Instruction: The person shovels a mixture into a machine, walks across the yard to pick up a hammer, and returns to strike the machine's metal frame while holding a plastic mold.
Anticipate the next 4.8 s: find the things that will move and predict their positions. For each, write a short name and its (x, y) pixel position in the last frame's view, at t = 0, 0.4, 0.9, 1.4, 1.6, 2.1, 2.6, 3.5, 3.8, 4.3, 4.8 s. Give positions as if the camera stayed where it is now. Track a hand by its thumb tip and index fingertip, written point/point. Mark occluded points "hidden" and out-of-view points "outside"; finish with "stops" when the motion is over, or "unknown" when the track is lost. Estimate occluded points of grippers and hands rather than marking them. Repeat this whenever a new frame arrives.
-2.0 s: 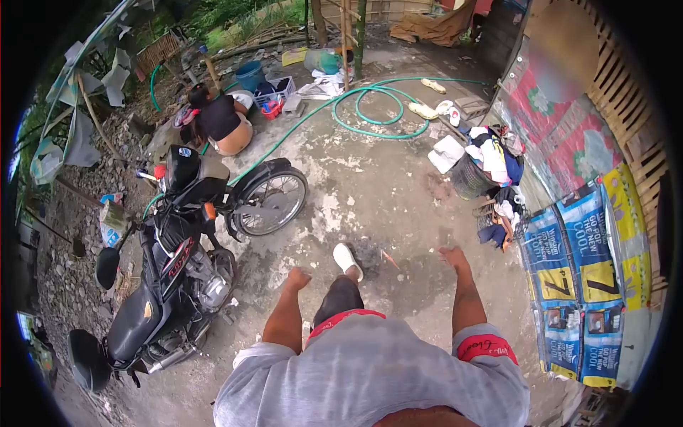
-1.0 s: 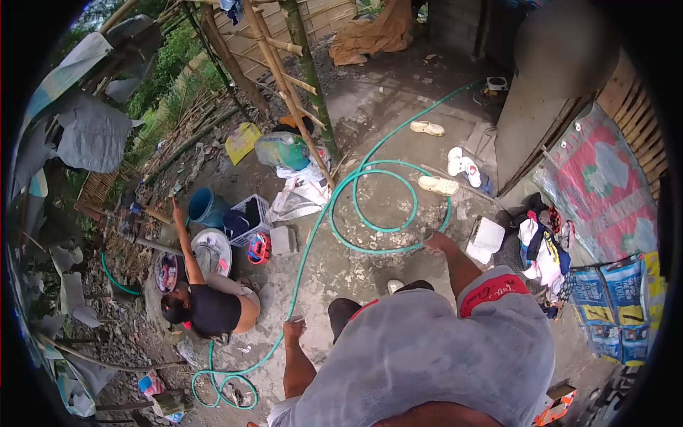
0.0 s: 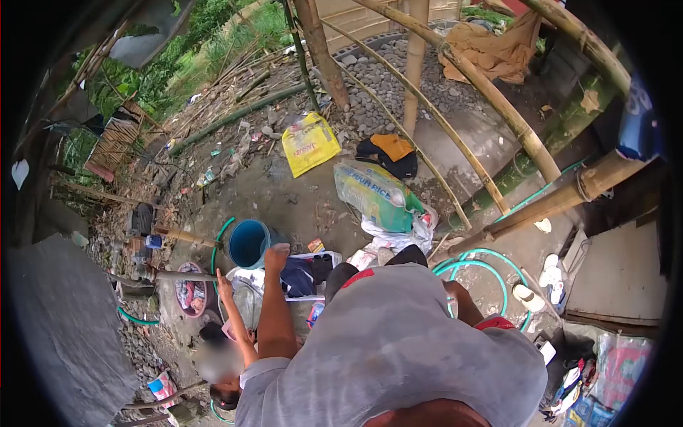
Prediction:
metal claw hammer: hidden hidden (280, 6) (280, 6) (281, 4) (289, 4) (241, 15) (331, 219) (408, 272) (434, 422) outside
left hand: (286, 250)/(287, 245) (254, 179)/(256, 177) (255, 78)/(255, 79) (264, 15)/(264, 13) (277, 0)/outside (280, 1)/outside (234, 14)/(237, 3) (308, 201)/(318, 202) (389, 305)/(385, 298) outside outside
right hand: (440, 280)/(441, 288) (425, 187)/(422, 193) (365, 220)/(366, 227) (346, 103)/(348, 107) (341, 141)/(342, 146) (295, 164)/(296, 167) (310, 103)/(315, 107) (299, 188)/(319, 211) (357, 318)/(368, 330) (291, 336)/(289, 331) (282, 410)/(282, 405)

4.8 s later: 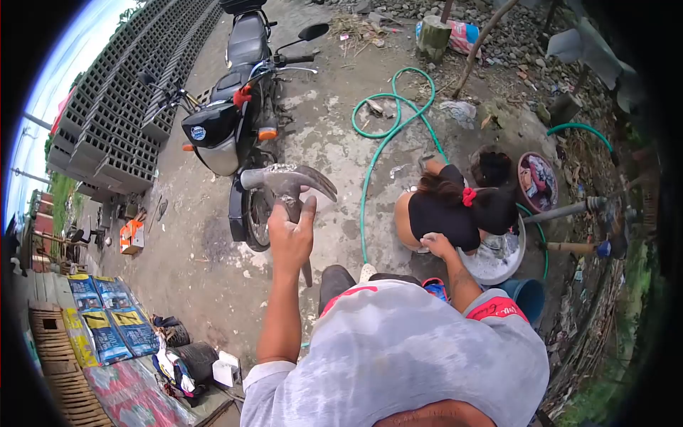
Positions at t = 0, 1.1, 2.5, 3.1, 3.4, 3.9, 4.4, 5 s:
metal claw hammer: (293, 211) (374, 48) hidden (256, 7) (250, 2) (243, 5) outside outside
left hand: (313, 201)/(305, 193) (376, 43)/(374, 47) (288, 5)/(288, 7) (257, 3)/(256, 5) outside (243, 1)/(243, 2) outside outside
right hand: (423, 241)/(424, 240) (461, 94)/(459, 97) outside outside outside outside stops

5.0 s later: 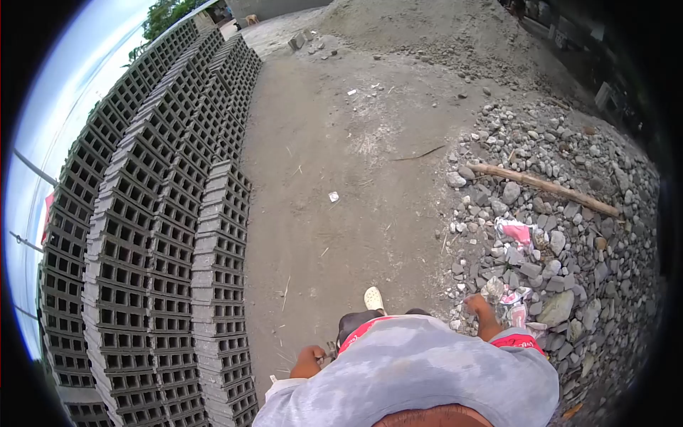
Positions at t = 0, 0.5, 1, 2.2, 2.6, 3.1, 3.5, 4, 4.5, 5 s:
metal claw hammer: (323, 357) (327, 174) (385, 109) (464, 41) (492, 25) (532, 9) (554, 18) (583, 44) (606, 74) (620, 97)
left hand: (324, 355)/(322, 359) (328, 180)/(327, 178) (381, 108)/(378, 110) (466, 42)/(465, 44) (493, 27)/(492, 28) (532, 7)/(534, 8) (554, 17)/(556, 18) (586, 46)/(585, 46) (605, 73)/(605, 74) (621, 98)/(620, 97)
right hand: (464, 303)/(464, 300) (470, 233)/(471, 238) (482, 121)/(481, 124) (511, 63)/(510, 65) (527, 67)/(527, 70) (547, 73)/(547, 75) (581, 68)/(581, 70) (591, 84)/(590, 86) (602, 102)/(600, 103) (630, 119)/(630, 120)

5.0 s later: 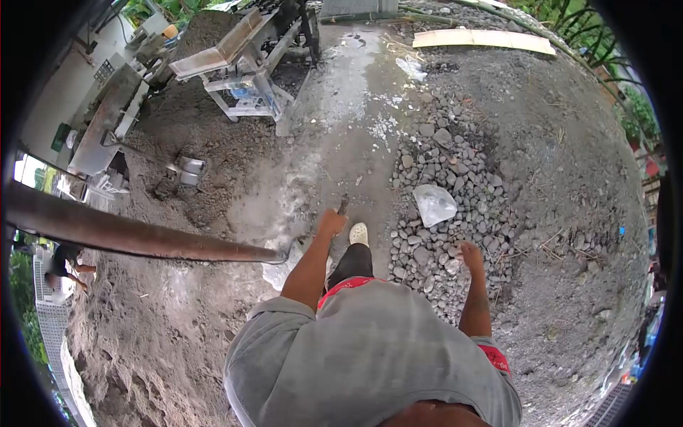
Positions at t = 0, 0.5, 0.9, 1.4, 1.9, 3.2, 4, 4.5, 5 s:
metal claw hammer: (340, 212) (325, 125) (326, 80) (352, 22) outside outside (256, 8) (246, 19) (245, 17)
left hand: (344, 211)/(339, 215) (322, 131)/(317, 132) (328, 82)/(325, 82) (350, 24)/(347, 25) outside/(353, 1) outside (257, 6)/(259, 7) (247, 16)/(249, 18) (246, 13)/(249, 14)
right hand: (462, 247)/(459, 244) (455, 218)/(450, 222) (438, 60)/(435, 62) (430, 46)/(428, 49) (421, 23)/(419, 26) outside outside/(262, 0) (210, 22)/(211, 24) (210, 26)/(212, 27)

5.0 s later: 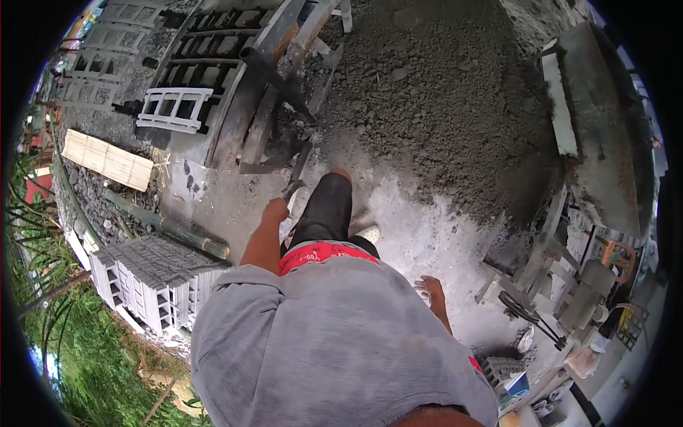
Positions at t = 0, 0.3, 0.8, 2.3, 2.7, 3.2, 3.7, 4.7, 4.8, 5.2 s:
metal claw hammer: (288, 195) (294, 187) (344, 101) (314, 102) (311, 99) (328, 106) (345, 118) (306, 177) (304, 198) (325, 224)
left hand: (284, 210)/(281, 207) (290, 198)/(288, 195) (343, 111)/(333, 108) (314, 103)/(309, 98) (311, 101)/(308, 96) (331, 111)/(327, 113) (350, 120)/(346, 124) (310, 186)/(309, 192) (312, 208)/(312, 213) (334, 234)/(336, 238)
right hand: (427, 277)/(423, 275) (453, 212)/(449, 211) (408, 131)/(404, 132) (373, 129)/(371, 130) (374, 128)/(373, 128) (367, 123)/(365, 124) (389, 128)/(386, 130) (393, 107)/(391, 111) (399, 104)/(399, 107) (409, 97)/(408, 102)

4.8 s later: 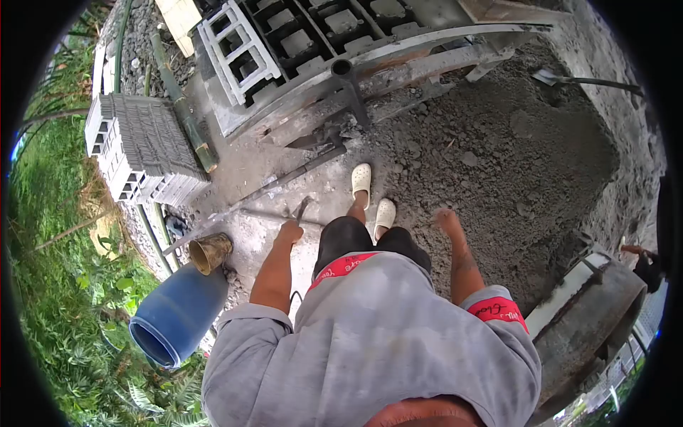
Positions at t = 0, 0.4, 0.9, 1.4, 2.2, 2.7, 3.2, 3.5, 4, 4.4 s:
metal claw hammer: (299, 215) (298, 250) (335, 195) (375, 187) (350, 192) (330, 219) (283, 245) (256, 259) (248, 266) (233, 246)
white ladder-shaped plastic mold: (237, 50) (237, 50) (237, 50) (237, 50) (237, 50) (237, 50) (237, 50) (238, 49) (239, 44) (229, 32)
left hand: (298, 230)/(296, 231) (299, 264)/(298, 265) (332, 211)/(323, 210) (369, 202)/(362, 197) (347, 213)/(337, 210) (332, 237)/(323, 237) (288, 257)/(286, 261) (262, 267)/(261, 272) (254, 273)/(254, 279) (239, 254)/(239, 261)
right hand: (437, 210)/(436, 210) (450, 215)/(446, 214) (456, 197)/(452, 196) (466, 200)/(460, 199) (466, 183)/(460, 181) (459, 173)/(455, 174) (291, 139)/(284, 128) (254, 94)/(237, 87) (258, 84)/(243, 81) (236, 60)/(224, 56)

